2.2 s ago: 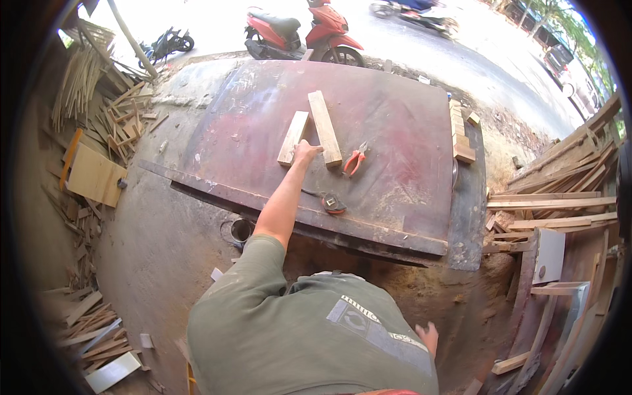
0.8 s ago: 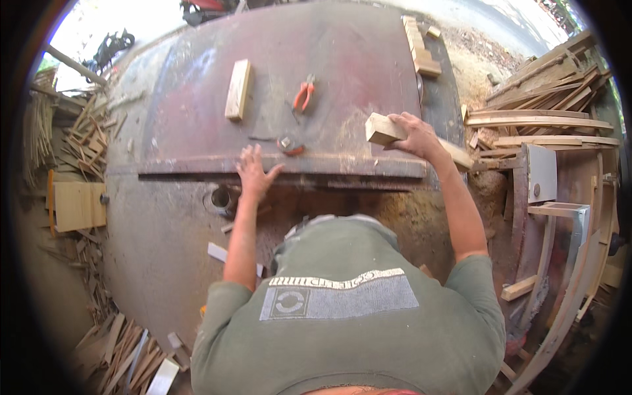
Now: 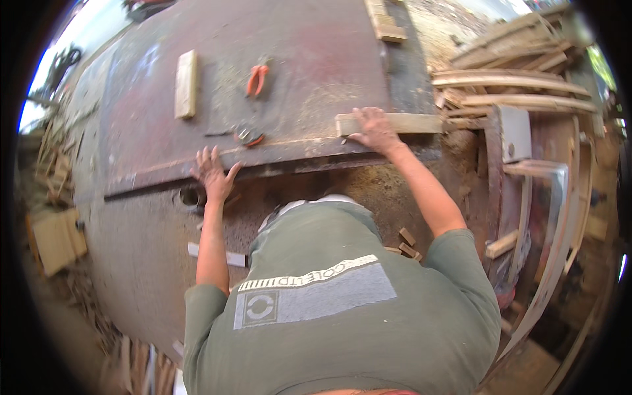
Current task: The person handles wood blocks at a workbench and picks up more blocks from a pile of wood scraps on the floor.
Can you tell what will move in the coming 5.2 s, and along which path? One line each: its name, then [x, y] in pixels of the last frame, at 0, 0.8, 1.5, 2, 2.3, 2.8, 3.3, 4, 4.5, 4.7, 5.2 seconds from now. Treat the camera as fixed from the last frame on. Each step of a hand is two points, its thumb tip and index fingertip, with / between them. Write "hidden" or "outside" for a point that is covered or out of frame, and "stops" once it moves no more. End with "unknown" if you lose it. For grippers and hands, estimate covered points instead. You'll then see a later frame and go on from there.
long wood block: [388, 123] [388, 108] [383, 104] [387, 98] [422, 131] [427, 130] [410, 133] [402, 125] [414, 187] hidden hidden
short wood block: [187, 84] [187, 84] [187, 84] [187, 84] [187, 84] [187, 84] [187, 84] [187, 84] [187, 84] [187, 84] [230, 62]
left hand: [240, 166]/[214, 148] [241, 160]/[212, 142] [239, 153]/[211, 137] [237, 145]/[207, 134] [252, 172]/[220, 159] [402, 166]/[406, 117] [396, 167]/[402, 118] [394, 140]/[390, 110] [401, 169]/[398, 131] [249, 95]/[216, 84] [207, 94]/[227, 93]
right hand: [349, 142]/[354, 112] [327, 145]/[341, 104] [324, 138]/[338, 98] [324, 133]/[339, 92] [361, 163]/[378, 122] [458, 136]/[454, 115] [437, 140]/[441, 130] [501, 192]/[513, 187] [427, 221]/[433, 192] [431, 268]/[441, 250] [405, 214]/[420, 194]

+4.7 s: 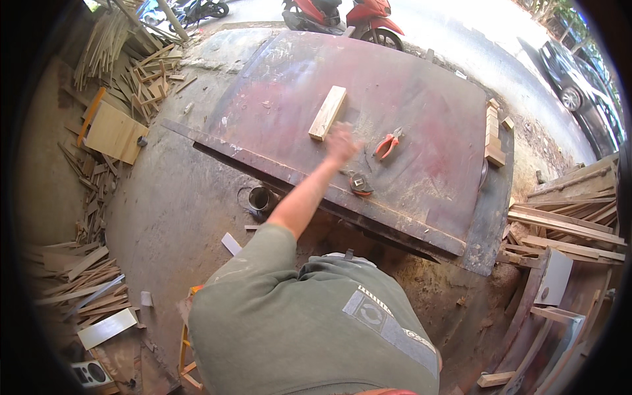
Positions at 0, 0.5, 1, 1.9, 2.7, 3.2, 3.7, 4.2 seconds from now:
short wood block: [328, 113] [369, 118] [448, 215] [454, 228] [469, 171] [464, 178] [460, 250] [382, 383]
left hand: [367, 146]/[350, 124] [347, 128]/[357, 136] [389, 187]/[388, 205] [337, 209]/[326, 175] [360, 154]/[348, 125] [357, 154]/[341, 135] [337, 219]/[334, 208] [376, 228]/[376, 216]
right hand: [414, 351]/[431, 343] [422, 288]/[441, 279] [448, 228]/[451, 205] [409, 239]/[439, 213] [427, 179]/[451, 157] [427, 180]/[447, 161] [446, 254]/[472, 255] outside

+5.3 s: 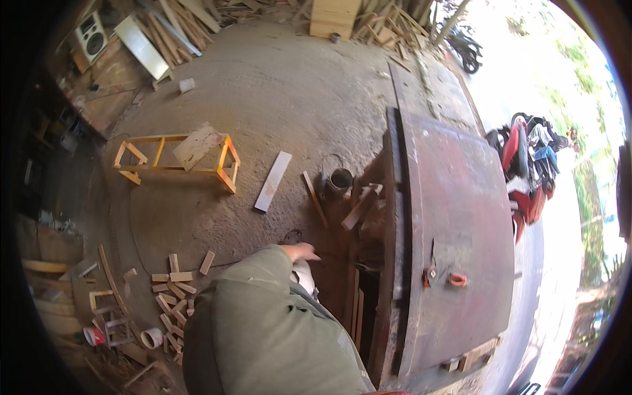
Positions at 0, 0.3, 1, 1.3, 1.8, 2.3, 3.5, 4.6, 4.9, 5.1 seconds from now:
left hand: [320, 261]/[310, 256] [259, 225]/[250, 230] [211, 262]/[207, 273] [228, 199]/[224, 208] [284, 75]/[284, 81] [264, 13]/[264, 17] [244, 18]/[244, 22] [227, 17]/[227, 19] [218, 3]/[219, 5] [221, 3]/[222, 5]
right hand: [363, 328]/[363, 331] [345, 292]/[346, 295] [346, 219]/[352, 222] [334, 134]/[338, 131] [286, 103]/[285, 106] [281, 16]/[281, 18] [254, 9]/[254, 12] [267, 4]/[268, 6] stops

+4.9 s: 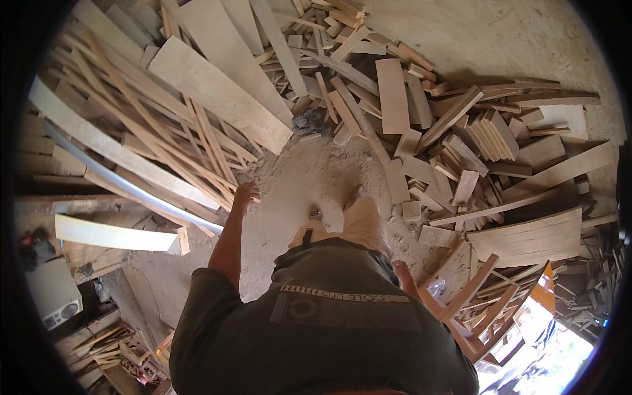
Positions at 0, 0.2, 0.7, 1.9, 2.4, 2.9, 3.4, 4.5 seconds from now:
narrow wooden board: [326, 97] [326, 97] [326, 97] [326, 97] [326, 97] [326, 97] [326, 104] [310, 93]
left hand: [253, 182]/[256, 188] [269, 168]/[272, 174] [302, 184]/[301, 192] [271, 132]/[274, 140] [282, 141]/[281, 150] [322, 114]/[319, 121] [327, 112]/[324, 114] [316, 94]/[312, 101]
right hand: [389, 262]/[389, 263] [397, 232]/[398, 235] [421, 130]/[422, 134] [391, 128]/[395, 130] [397, 122]/[406, 120] [350, 121]/[363, 110] [344, 126]/[354, 110] [351, 142]/[364, 126]

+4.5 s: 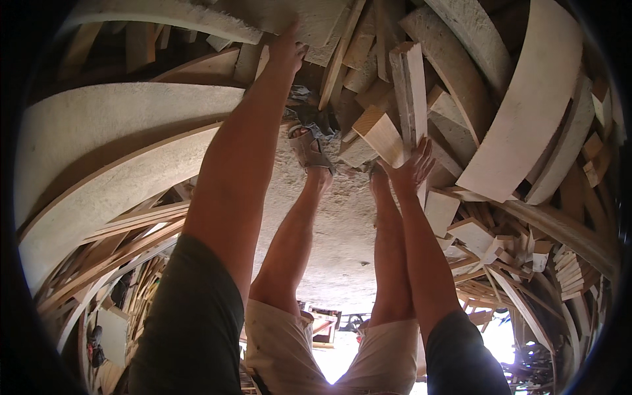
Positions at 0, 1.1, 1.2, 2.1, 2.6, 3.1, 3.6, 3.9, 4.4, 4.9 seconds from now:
long gray wood strip: [413, 104] [442, 142] [448, 157] [435, 156] [421, 155] stops
thin wooden slat: [341, 54] [341, 54] [341, 54] [341, 54] [344, 56] [209, 104] [208, 124] stops
bunch of wood blocks: [367, 44] [367, 44] [367, 44] [367, 44] [373, 46] [357, 43] [348, 46] [352, 49] [334, 52] [315, 77]
left hand: [297, 17]/[291, 27] [241, 163]/[228, 154] [247, 157]/[234, 148] [346, 45]/[316, 39] [347, 93]/[337, 96] [234, 151]/[210, 138] [337, 13]/[308, 12] [336, 7]/outside [314, 14]/[291, 7] [301, 86]/[278, 78]
right hand: [383, 159]/[424, 136] [413, 184]/[444, 165] [414, 188]/[446, 171] [367, 43]/[397, 39] [383, 48]/[396, 44] [368, 37]/[397, 41] [372, 24]/[364, 24] [384, 25]/[369, 19] [351, 18]/[346, 13] [349, 66]/[359, 76]

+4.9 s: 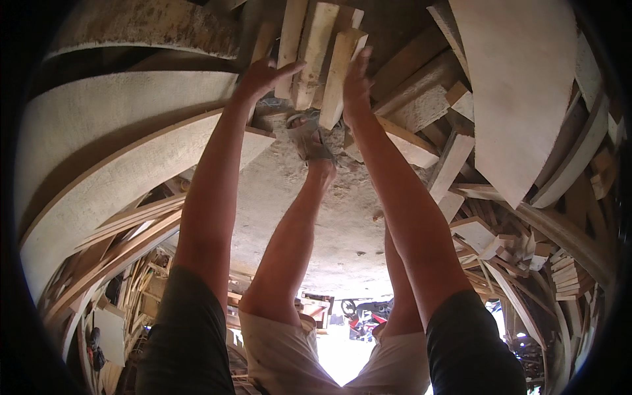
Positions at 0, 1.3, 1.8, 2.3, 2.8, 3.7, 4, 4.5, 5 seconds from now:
bunch of wood blocks: [318, 61] [308, 49] [320, 46] [310, 48] [317, 51] [314, 48] [326, 54] [320, 50] [321, 50]
left hand: [302, 71]/[275, 61] [287, 21]/outside outside [324, 71]/[301, 31] [279, 27]/[256, 20] outside outside outside [335, 32]/[303, 11]
right hand: [361, 51]/[367, 62] [392, 59]/[382, 57] [366, 68]/[386, 43] [368, 42]/[358, 49] [366, 38]/[366, 49] [358, 39]/[350, 47] [364, 41]/[354, 51] [360, 40]/[354, 51] [352, 36]/[347, 55]

